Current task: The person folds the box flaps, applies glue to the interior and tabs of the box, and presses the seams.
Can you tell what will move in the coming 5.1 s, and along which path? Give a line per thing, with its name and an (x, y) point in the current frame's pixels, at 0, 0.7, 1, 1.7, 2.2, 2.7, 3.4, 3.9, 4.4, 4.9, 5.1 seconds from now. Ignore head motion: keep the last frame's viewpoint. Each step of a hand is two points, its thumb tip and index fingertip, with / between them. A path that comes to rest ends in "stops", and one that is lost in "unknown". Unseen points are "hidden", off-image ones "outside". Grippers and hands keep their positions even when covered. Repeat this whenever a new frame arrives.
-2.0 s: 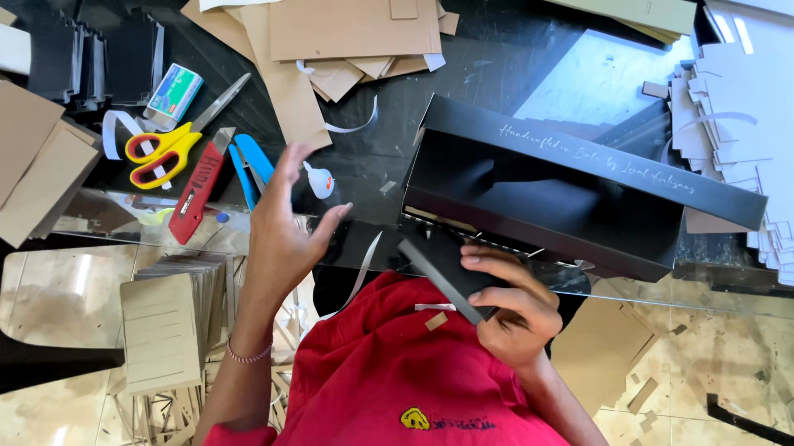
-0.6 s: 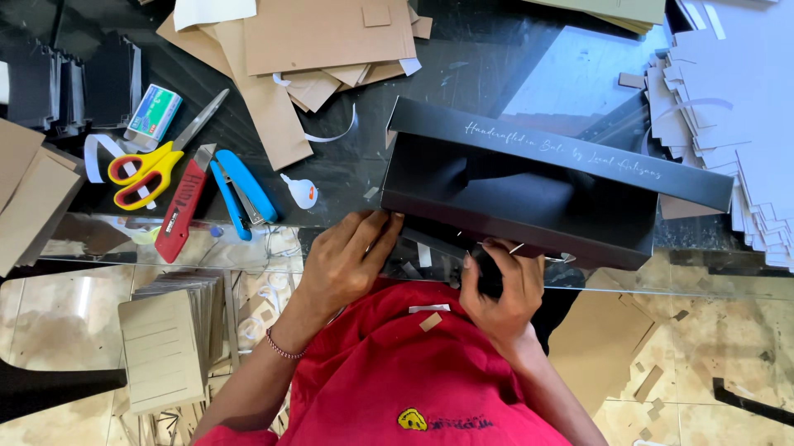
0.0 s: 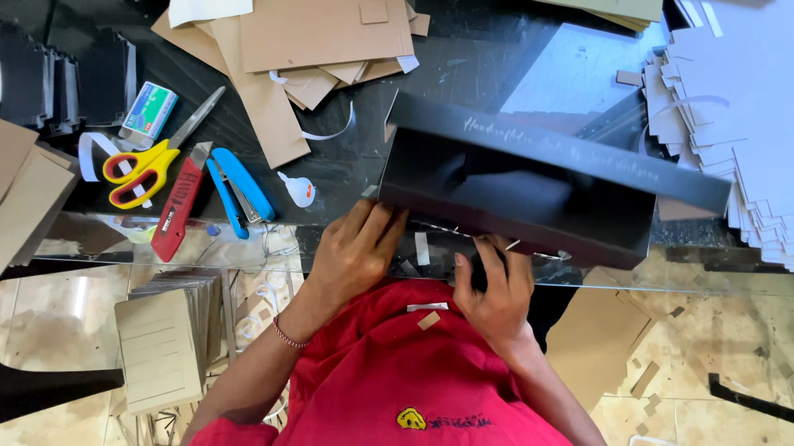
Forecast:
black gift box with checkered trim: (527, 182) (534, 174) (534, 175) (533, 172) (533, 172) (537, 170) (535, 173) (536, 170) (543, 171) (576, 174) (581, 172)
left hand: (391, 213)/(407, 209) (396, 200)/(406, 198) (395, 203)/(407, 197) (397, 201)/(406, 190) (397, 211)/(408, 199) (400, 199)/(408, 193) (376, 193)/(394, 186) (382, 195)/(401, 183) (390, 190)/(405, 184) (419, 223)/(433, 218) (416, 224)/(432, 217)
right hand: (462, 255)/(478, 236) (449, 242)/(461, 224) (441, 238)/(456, 224) (443, 238)/(459, 219) (462, 231)/(462, 221) (462, 225)/(464, 224) (466, 217)/(464, 232) (458, 210)/(466, 236) (474, 214)/(461, 219) (502, 229)/(503, 237) (462, 233)/(455, 235)

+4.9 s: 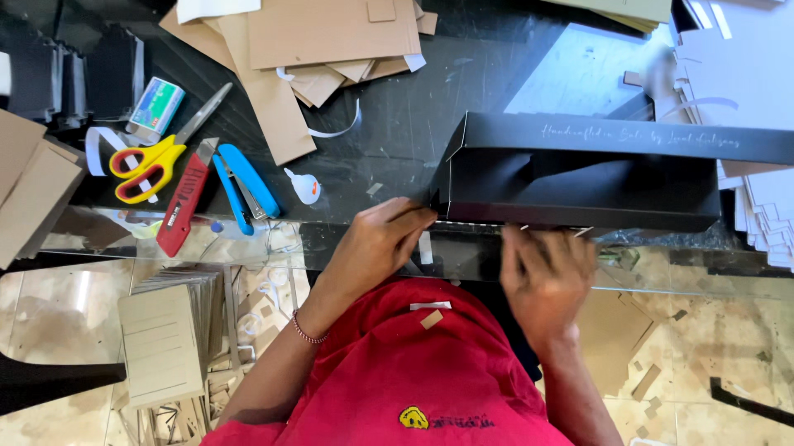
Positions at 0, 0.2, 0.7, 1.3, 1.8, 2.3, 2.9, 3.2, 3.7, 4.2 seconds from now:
black gift box with checkered trim: (586, 173) (591, 172) (589, 167) (589, 166) (589, 160) stops
left hand: (426, 221)/(440, 216) (423, 221)/(439, 215) (430, 226)/(445, 216) (428, 229)/(443, 212) (425, 229)/(438, 208) (424, 229)/(440, 209) (426, 232)/(438, 208) (426, 232)/(436, 215) (426, 228)/(434, 222) (438, 234)/(451, 209)
right hand: (509, 228)/(510, 236) (469, 231)/(462, 233) (459, 237)/(461, 221) (450, 241)/(451, 212) (450, 238)/(451, 201) (455, 230)/(449, 197) (459, 241)/(481, 203) (457, 237)/(479, 204) (463, 224)/(479, 191) (473, 238)/(488, 211)

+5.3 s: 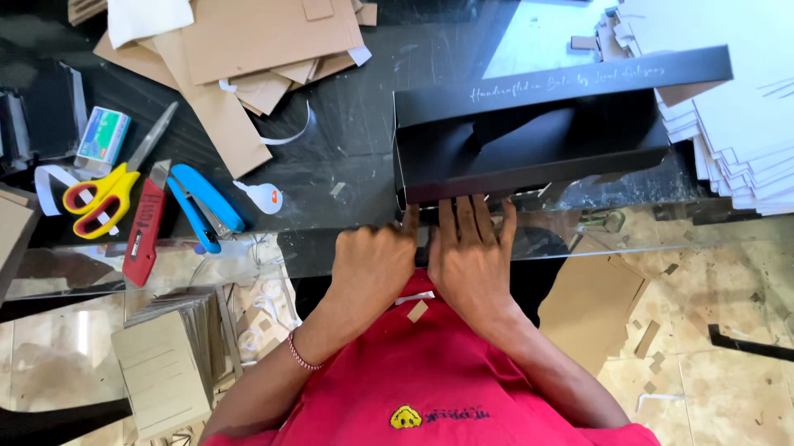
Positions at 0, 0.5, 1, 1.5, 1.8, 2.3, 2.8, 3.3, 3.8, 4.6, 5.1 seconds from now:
black gift box with checkered trim: (540, 134) (537, 132) (540, 161) (540, 165) (544, 164) (549, 163) stops
left hand: (397, 243)/(409, 215) (393, 246)/(404, 207) (393, 244)/(395, 198) (395, 243)/(414, 207) (409, 249)/(424, 223) (412, 247)/(427, 215) (413, 244)/(421, 225) (409, 247)/(419, 217) (418, 245)/(431, 224) (409, 244)/(416, 210) (400, 239)/(408, 203)
right hand: (441, 227)/(443, 198) (445, 222)/(441, 198) (441, 229)/(437, 208) (448, 235)/(438, 211) (442, 242)/(439, 218) (454, 239)/(444, 211) (451, 237)/(445, 226) (450, 248)/(446, 218) (453, 255)/(447, 215) (433, 256)/(450, 217) (433, 252)/(445, 215)

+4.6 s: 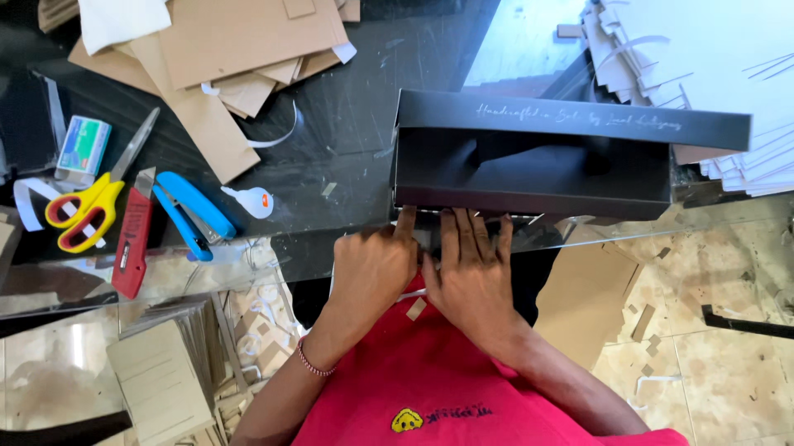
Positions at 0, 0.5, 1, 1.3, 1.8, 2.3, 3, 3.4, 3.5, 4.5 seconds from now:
black gift box with checkered trim: (542, 156) (542, 152) (539, 153) (541, 151) (535, 154) (530, 167) (539, 170) (540, 163) (541, 163) (504, 169)
left hand: (404, 242)/(410, 208) (395, 238)/(402, 201) (392, 229)/(399, 204) (392, 227)/(403, 201) (402, 234)/(419, 207) (434, 249)/(450, 220) (424, 247)/(431, 224) (405, 231)/(408, 213) (394, 234)/(404, 216) (379, 186)/(375, 133)
right hand: (430, 253)/(445, 213) (429, 249)/(439, 212) (433, 233)/(428, 206) (432, 234)/(420, 201) (447, 250)/(439, 230) (513, 230)/(513, 225) (523, 229)/(535, 241) (543, 228)/(544, 233) (541, 229)/(545, 232) (606, 192)/(586, 214)

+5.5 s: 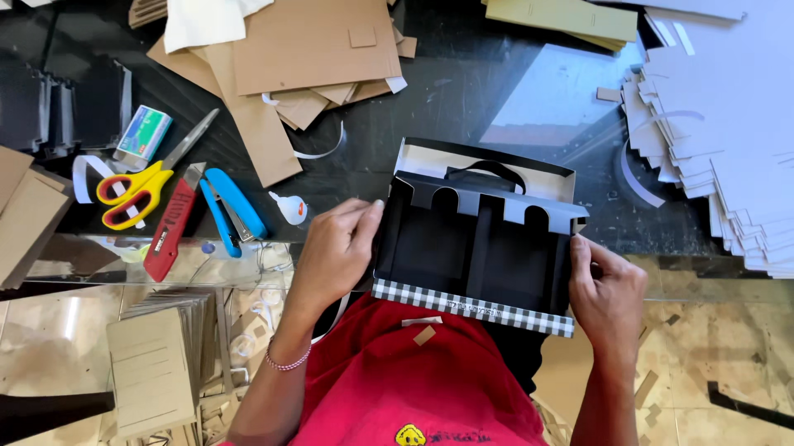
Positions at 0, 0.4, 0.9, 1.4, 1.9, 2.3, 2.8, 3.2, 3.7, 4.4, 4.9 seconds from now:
black gift box with checkered trim: (478, 242) (478, 241) (475, 243) (466, 241) (452, 233) (453, 234) (453, 232) (452, 232) (451, 229) (453, 228) (453, 235)
small white glue bottle: (292, 208) (292, 208) (292, 208) (292, 208) (288, 208) (500, 299) (494, 303) hidden hidden hidden (313, 161)
left hand: (379, 210)/(389, 229) (382, 218)/(377, 252) (385, 226)/(392, 208) (284, 240)/(232, 230) (311, 210)/(305, 199) (505, 295)/(521, 278) (493, 290)/(505, 291) (516, 303)/(515, 301) (536, 295)/(536, 288) (546, 261)/(537, 269) (348, 165)/(337, 132)
right hand: (580, 238)/(562, 252) (595, 248)/(569, 237) (574, 265)/(563, 244) (552, 274)/(573, 226) (549, 277)/(557, 229) (550, 278)/(555, 229) (548, 278)/(553, 230) (548, 279)/(554, 229) (549, 280)/(552, 231) (552, 277)/(552, 230) (565, 267)/(569, 234)

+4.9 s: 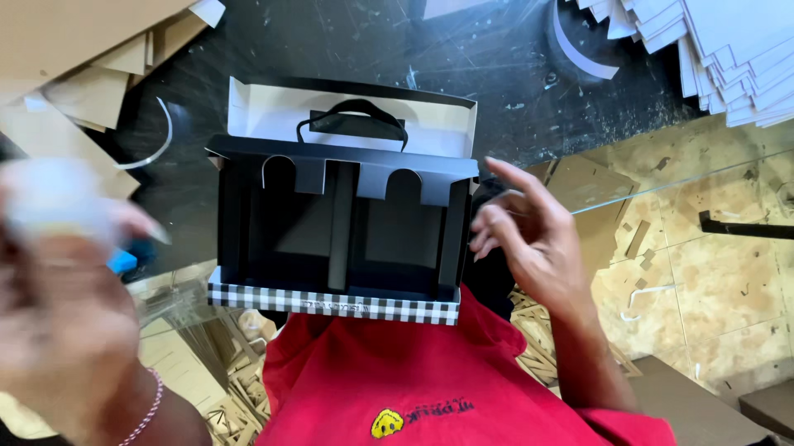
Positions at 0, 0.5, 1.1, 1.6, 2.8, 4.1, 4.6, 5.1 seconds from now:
black gift box with checkered trim: (344, 208) (342, 206) (346, 204) (347, 204) (349, 241) (346, 200) (362, 192) (404, 184)
small white glue bottle: (60, 208) (140, 182) (177, 192) (152, 213) (184, 210) (160, 206) (94, 190) (38, 257)
left hand: (59, 230)/(29, 174) (124, 182)/(145, 163) (163, 194)/(176, 177) (136, 217)/(153, 198) (165, 211)/(189, 193) (130, 217)/(147, 194) (61, 209)/(66, 175) outside/(2, 242)
right hand: (487, 208)/(487, 160) (590, 238)/(541, 143) (584, 236)/(531, 132) (555, 216)/(537, 137) (668, 348)/(588, 191) (528, 241)/(501, 157) (460, 204)/(447, 168) (532, 173)/(518, 177)

